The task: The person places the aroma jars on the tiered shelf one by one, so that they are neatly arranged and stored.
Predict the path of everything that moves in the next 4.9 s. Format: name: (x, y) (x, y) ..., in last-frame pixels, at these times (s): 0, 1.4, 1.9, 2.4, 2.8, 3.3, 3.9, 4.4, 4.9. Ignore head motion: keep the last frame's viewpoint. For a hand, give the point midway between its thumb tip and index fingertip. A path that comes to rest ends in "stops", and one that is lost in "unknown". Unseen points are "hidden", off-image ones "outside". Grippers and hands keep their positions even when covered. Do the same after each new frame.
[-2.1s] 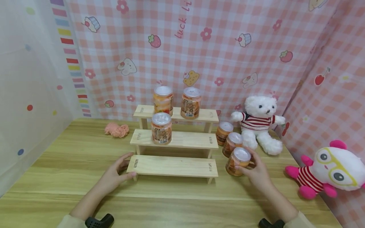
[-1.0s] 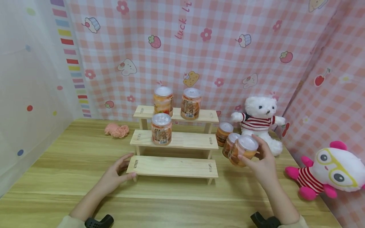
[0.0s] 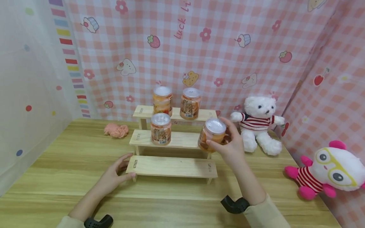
orange aroma jar with silver lid: (212, 135) (190, 130) stops
right hand: (211, 129) (189, 122) (189, 122) (198, 127) (213, 132) (229, 132) (233, 135) (233, 138) (232, 139)

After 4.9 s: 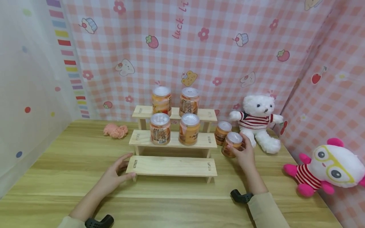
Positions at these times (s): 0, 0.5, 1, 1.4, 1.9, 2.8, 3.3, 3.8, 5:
orange aroma jar with silver lid: (232, 144) (235, 139) (236, 135) (230, 136) (210, 143) (172, 156) (162, 158) (158, 159) (158, 158)
right hand: (231, 138) (234, 133) (235, 128) (230, 128) (210, 136) (172, 148) (162, 151) (157, 151) (177, 151)

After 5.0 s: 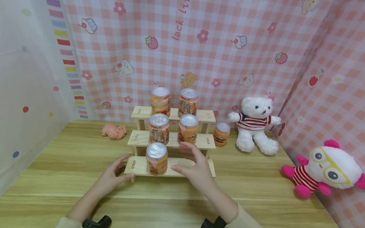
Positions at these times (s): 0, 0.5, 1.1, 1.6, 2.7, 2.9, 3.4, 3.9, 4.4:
orange aroma jar with silver lid: (221, 134) (221, 134) (221, 134) (221, 134) (222, 134) (222, 134) (223, 135) (224, 136) (228, 141)
right hand: (176, 152) (203, 147) (223, 135) (222, 130) (220, 129) (220, 130) (221, 131) (223, 132) (228, 137)

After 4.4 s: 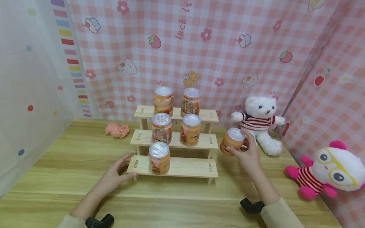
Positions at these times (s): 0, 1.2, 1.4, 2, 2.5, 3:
orange aroma jar with silver lid: (232, 142) (219, 152) (213, 155) (199, 158) (193, 160) (190, 160)
right hand: (231, 137) (219, 147) (213, 149) (199, 152) (192, 154) (190, 155)

